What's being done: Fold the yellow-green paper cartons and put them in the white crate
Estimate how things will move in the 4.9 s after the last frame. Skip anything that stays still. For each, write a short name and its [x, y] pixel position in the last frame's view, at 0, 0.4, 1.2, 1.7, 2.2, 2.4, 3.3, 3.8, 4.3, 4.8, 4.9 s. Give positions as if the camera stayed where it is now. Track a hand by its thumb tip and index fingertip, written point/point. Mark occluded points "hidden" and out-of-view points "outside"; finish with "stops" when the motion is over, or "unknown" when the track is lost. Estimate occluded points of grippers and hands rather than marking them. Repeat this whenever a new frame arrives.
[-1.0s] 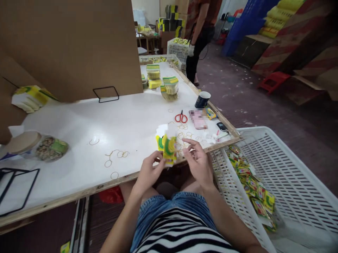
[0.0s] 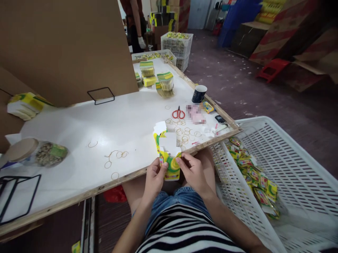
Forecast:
yellow-green paper carton: [170, 159] [177, 169] [176, 169] [183, 168] hidden hidden hidden hidden hidden hidden hidden
yellow-green paper carton: [160, 136] [160, 136] [160, 136] [160, 136] [161, 142] [174, 147] [171, 160] [173, 165] [174, 166] [172, 162] [173, 163]
left hand: [169, 163]/[168, 157] [174, 171]/[171, 156] [175, 169]/[174, 154] [181, 164]/[179, 152] [159, 152]/[157, 157] [169, 163]/[166, 169] [173, 162]/[173, 158] [174, 166]/[171, 154] [176, 167]/[172, 150] [172, 165]/[172, 150] [172, 165]/[172, 150]
right hand: [176, 158]/[175, 161] [181, 160]/[178, 155] [179, 162]/[177, 152] [189, 157]/[188, 151] [196, 150]/[195, 147] [179, 156]/[180, 141] [177, 158]/[179, 161] [179, 156]/[177, 154] [182, 152]/[181, 147] [176, 159]/[174, 150] [176, 159]/[174, 151]

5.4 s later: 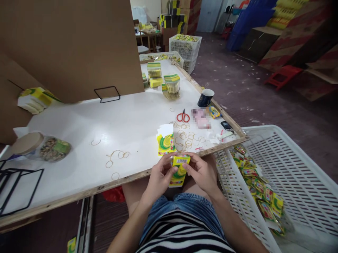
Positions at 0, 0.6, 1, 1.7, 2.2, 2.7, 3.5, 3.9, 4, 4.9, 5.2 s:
yellow-green paper carton: [166, 141] [169, 146] [179, 165] [175, 161] [178, 174] [180, 176] [179, 173] [177, 168] [178, 168] [178, 164] [176, 164]
left hand: [177, 167]/[176, 155] [165, 160]/[162, 163] [178, 178]/[175, 176] [173, 164]/[171, 158] [176, 174]/[174, 163] [179, 177]/[174, 165] [175, 172]/[176, 157] [175, 167]/[175, 153] [176, 166]/[175, 152] [174, 164]/[176, 150] [172, 165]/[174, 150]
right hand: [186, 161]/[185, 154] [188, 156]/[188, 149] [178, 161]/[183, 153] [181, 160]/[179, 160] [183, 162]/[180, 158] [184, 164]/[182, 164] [181, 167]/[181, 158] [179, 163]/[180, 155] [179, 165]/[181, 155] [182, 161]/[180, 151] [180, 161]/[179, 152]

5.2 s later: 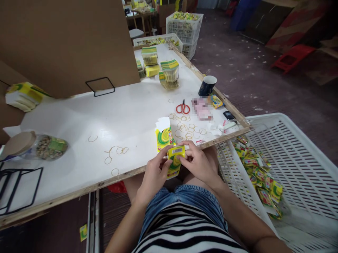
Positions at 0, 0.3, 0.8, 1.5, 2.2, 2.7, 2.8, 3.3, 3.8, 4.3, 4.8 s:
yellow-green paper carton: [175, 160] [176, 159] [182, 164] hidden hidden hidden hidden hidden hidden hidden hidden
yellow-green paper carton: [164, 135] [164, 135] [164, 135] [173, 141] [174, 163] [172, 163] [171, 162] [174, 161] [176, 170] [175, 167] [179, 169]
left hand: [171, 161]/[172, 146] [172, 161]/[174, 147] [179, 161]/[180, 148] [165, 157]/[164, 163] [172, 166]/[177, 156] [169, 161]/[171, 154] [168, 160]/[169, 155] [171, 167]/[164, 147] [175, 173]/[166, 151] [173, 168]/[173, 152] [179, 170]/[177, 153]
right hand: [179, 157]/[178, 147] [178, 156]/[179, 148] [188, 155]/[185, 148] [187, 153]/[187, 142] [181, 160]/[188, 150] [178, 159]/[177, 154] [177, 161]/[175, 157] [181, 161]/[181, 148] [181, 158]/[180, 148] [177, 161]/[174, 151] [182, 158]/[177, 152]

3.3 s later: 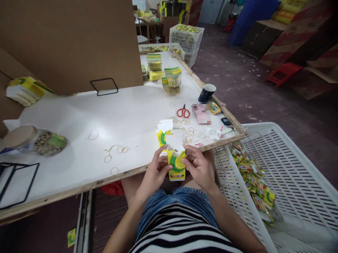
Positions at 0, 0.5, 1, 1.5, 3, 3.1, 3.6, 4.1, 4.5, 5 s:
yellow-green paper carton: [176, 160] [179, 168] [176, 166] [181, 168] hidden hidden hidden hidden hidden hidden
yellow-green paper carton: [163, 134] [163, 134] [163, 134] [163, 134] [170, 165] [171, 163] [178, 176] [176, 171] [175, 169] [221, 143]
left hand: [173, 165]/[167, 147] [177, 171]/[169, 150] [175, 167]/[175, 152] [180, 168]/[179, 153] [170, 160]/[174, 160] [171, 160]/[172, 158] [176, 175]/[174, 163] [174, 168]/[174, 155] [175, 167]/[174, 152] [169, 153]/[163, 145]
right hand: [183, 160]/[183, 148] [184, 157]/[182, 148] [179, 161]/[176, 151] [183, 157]/[179, 152] [180, 160]/[181, 153] [179, 160]/[178, 157] [183, 164]/[180, 165] [185, 161]/[179, 157] [177, 162]/[178, 151] [221, 151]/[221, 147]

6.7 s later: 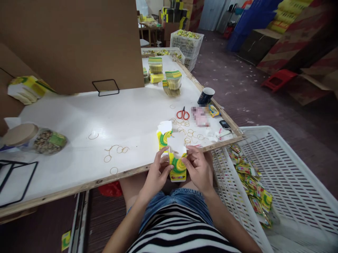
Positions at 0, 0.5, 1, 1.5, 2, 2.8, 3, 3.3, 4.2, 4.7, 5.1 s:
yellow-green paper carton: [177, 162] [179, 170] [178, 168] [185, 161] hidden hidden hidden hidden hidden hidden hidden
yellow-green paper carton: [164, 136] [164, 136] [164, 136] [164, 136] [167, 141] [174, 159] [178, 158] [179, 172] [176, 169] [220, 139] hidden
left hand: [174, 165]/[169, 149] [176, 171]/[172, 151] [176, 168]/[176, 155] [176, 159]/[173, 147] [166, 155]/[164, 160] [174, 161]/[177, 159] [175, 164]/[167, 146] [177, 174]/[175, 159] [175, 168]/[174, 152] [167, 151]/[161, 144] [162, 149]/[159, 152]
right hand: [183, 158]/[185, 149] [185, 156]/[183, 152] [180, 162]/[180, 154] [194, 154]/[197, 148] [189, 153]/[192, 144] [183, 157]/[185, 150] [184, 156]/[187, 147] [185, 158]/[182, 162] [179, 161]/[179, 154] [213, 149]/[218, 145] [189, 150]/[189, 147]

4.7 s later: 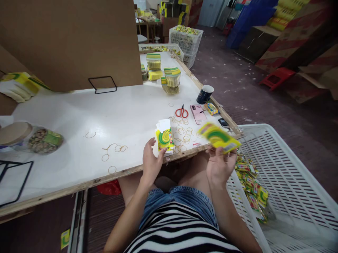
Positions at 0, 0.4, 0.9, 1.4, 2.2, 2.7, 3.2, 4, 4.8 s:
yellow-green paper carton: [165, 137] [165, 137] [165, 140] [163, 140] [164, 158] [167, 158] [170, 169] [175, 167] [198, 150]
left hand: [165, 150]/[160, 143] [160, 149]/[158, 151] [167, 156]/[165, 143] [167, 156]/[173, 152] [163, 158]/[171, 152] [166, 154]/[165, 149] [171, 168]/[169, 154] [173, 165]/[174, 151] [173, 156]/[170, 145]
right hand: [212, 148]/[217, 144] [188, 149]/[188, 146] [173, 150]/[174, 146] [175, 146]/[176, 143] [172, 157]/[171, 153] [172, 157]/[173, 158] [177, 159]/[174, 157] [178, 162]/[176, 151] [213, 150]/[214, 147]

